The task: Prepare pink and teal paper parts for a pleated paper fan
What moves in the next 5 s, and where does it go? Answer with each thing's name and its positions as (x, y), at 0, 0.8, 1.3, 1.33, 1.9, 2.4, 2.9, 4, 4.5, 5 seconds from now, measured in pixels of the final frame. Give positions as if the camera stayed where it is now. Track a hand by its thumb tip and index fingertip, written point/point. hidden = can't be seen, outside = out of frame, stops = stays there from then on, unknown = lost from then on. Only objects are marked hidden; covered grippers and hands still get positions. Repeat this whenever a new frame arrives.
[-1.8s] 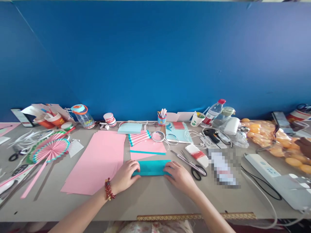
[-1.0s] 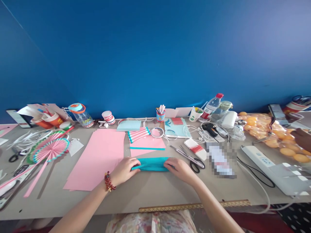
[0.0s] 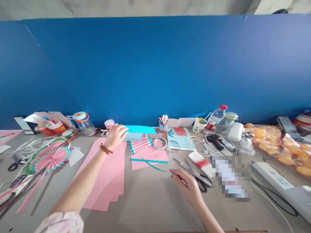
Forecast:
teal paper strip: (157, 168) (148, 192) (149, 194) (149, 194) (149, 193) (150, 195) (157, 210) (162, 189) (158, 190) (158, 191)
teal paper strip: (150, 161) (150, 161) (150, 161) (150, 161) (153, 161) (150, 142) (164, 198) (148, 170) stops
small pink paper sheet: (149, 157) (149, 157) (149, 157) (149, 157) (152, 155) (148, 153) (153, 178) (146, 162) stops
left hand: (127, 132)/(129, 130) (139, 151)/(140, 152) (147, 165)/(147, 161) (147, 166)/(147, 161) (145, 164)/(149, 162) (140, 152)/(144, 151) (151, 207)/(158, 193) (135, 192)/(147, 188) (132, 189)/(137, 182) (139, 191)/(139, 191)
right hand: (175, 174)/(170, 173) (166, 184)/(160, 184) (166, 185)/(161, 185) (166, 184)/(160, 185) (166, 185)/(161, 185) (170, 189)/(164, 188) (181, 195)/(171, 189) (181, 196)/(174, 178) (183, 189)/(178, 186) (183, 189)/(181, 190)

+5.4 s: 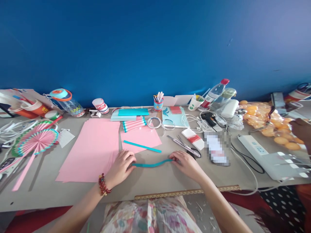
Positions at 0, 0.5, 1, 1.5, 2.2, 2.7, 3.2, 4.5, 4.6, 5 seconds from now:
teal paper strip: (152, 165) (151, 161) (145, 155) (141, 156) (153, 165) (156, 167) (148, 166) stops
white tape roll: (155, 123) (155, 123) (155, 123) (155, 123) (155, 123) (155, 123) (155, 123) (161, 114) (162, 115) (150, 153)
thin white tape ring: (168, 124) (168, 124) (168, 124) (168, 124) (168, 124) (168, 124) (170, 122) (159, 133) stops
left hand: (135, 164)/(136, 163) (130, 157)/(129, 158) (139, 157)/(140, 155) (152, 167)/(149, 170) (134, 167)/(139, 165) (135, 169)/(140, 167) (135, 162)/(139, 162) (135, 162)/(140, 160) (135, 161)/(141, 158) (141, 153)/(143, 144)
right hand: (174, 160)/(171, 161) (171, 164)/(168, 165) (159, 168)/(159, 168) (156, 171)/(152, 166) (173, 159)/(168, 160) (169, 128)/(167, 129) (173, 125)/(171, 126) (164, 120)/(162, 119) (164, 122)/(162, 122) (160, 161)/(156, 159)

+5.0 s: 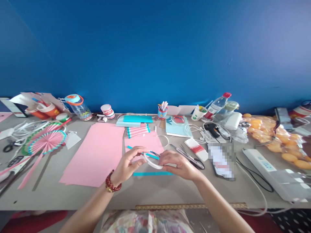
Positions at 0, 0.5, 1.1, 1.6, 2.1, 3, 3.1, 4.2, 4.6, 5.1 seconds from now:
white tape roll: (154, 160) (152, 164) (157, 167) (159, 166) (177, 169) (191, 176) hidden hidden hidden hidden
left hand: (145, 159)/(147, 150) (139, 159)/(145, 157) (143, 171)/(146, 161) (146, 171)/(144, 174) (139, 168)/(137, 172) (137, 173)/(135, 177) (136, 171)/(134, 176) (133, 172)/(133, 175) stops
right hand: (163, 169)/(159, 167) (162, 177)/(158, 175) (159, 179)/(160, 181) (159, 179)/(159, 178) (174, 170)/(172, 169) (189, 175)/(187, 176) (185, 171)/(184, 172) (179, 171)/(180, 173) stops

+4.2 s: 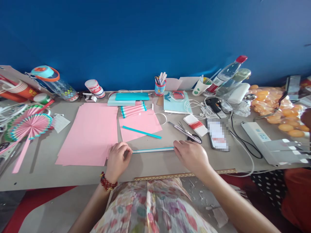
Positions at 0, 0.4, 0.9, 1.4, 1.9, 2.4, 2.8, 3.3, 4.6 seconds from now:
left hand: (130, 151)/(130, 153) (130, 151)/(130, 153) (130, 151)/(131, 153) (130, 152)/(130, 153) (130, 151)/(130, 153) (130, 151)/(130, 153) (130, 150)/(132, 149) (170, 180)/(173, 154) (177, 180)/(177, 158)
right hand: (177, 147)/(178, 149) (176, 147)/(178, 149) (176, 147)/(177, 149) (178, 150)/(177, 148) (177, 149)/(175, 148) (176, 148)/(175, 148) (176, 149)/(174, 149) (176, 150)/(175, 149) (183, 151)/(184, 152)

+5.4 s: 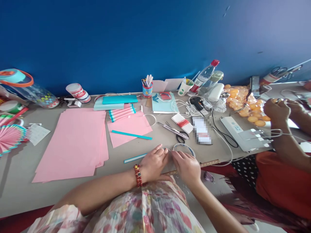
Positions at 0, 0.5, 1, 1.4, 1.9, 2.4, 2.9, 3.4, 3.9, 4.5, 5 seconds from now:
teal paper strip: (145, 155) (146, 155) (144, 154) (144, 158) (145, 154) (139, 151) (145, 151) (140, 152) (138, 151) (139, 154) (137, 154)
white tape roll: (184, 153) (188, 156) (175, 133) (165, 119) stops
left hand: (173, 183)/(171, 153) (174, 186)/(169, 154) (163, 173)/(165, 156) (144, 160)/(147, 156) (139, 155)/(142, 156) (122, 150)/(121, 153) (126, 147)/(124, 145) (129, 152)/(130, 153) (131, 151)/(132, 156) (132, 154)/(133, 160) (133, 154)/(134, 161)
right hand: (174, 155)/(172, 154) (181, 160)/(177, 156) (175, 137)/(175, 125) (159, 123)/(158, 115) (148, 156)/(149, 155) (153, 151)/(159, 154) (158, 142)/(160, 139) (139, 152)/(138, 148) (139, 153)/(135, 153) (140, 153)/(137, 155) (141, 153)/(137, 155)

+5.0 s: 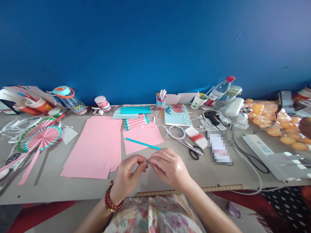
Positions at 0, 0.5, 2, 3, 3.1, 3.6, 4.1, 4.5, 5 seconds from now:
teal paper strip: (150, 162) (156, 166) (160, 165) (156, 158) (156, 157) (142, 154) (75, 155) (121, 149) (131, 150)
left hand: (145, 162)/(146, 169) (146, 162)/(146, 169) (147, 163)/(147, 171) (147, 168)/(149, 173) (146, 168)/(148, 173) (123, 155)/(126, 156) (63, 154)/(65, 155) (110, 146)/(110, 145) (108, 142)/(105, 141)
right hand: (153, 162)/(149, 164) (153, 161)/(150, 164) (154, 162)/(152, 167) (157, 167)/(155, 169) (157, 168)/(155, 169) (177, 153)/(176, 155) unknown

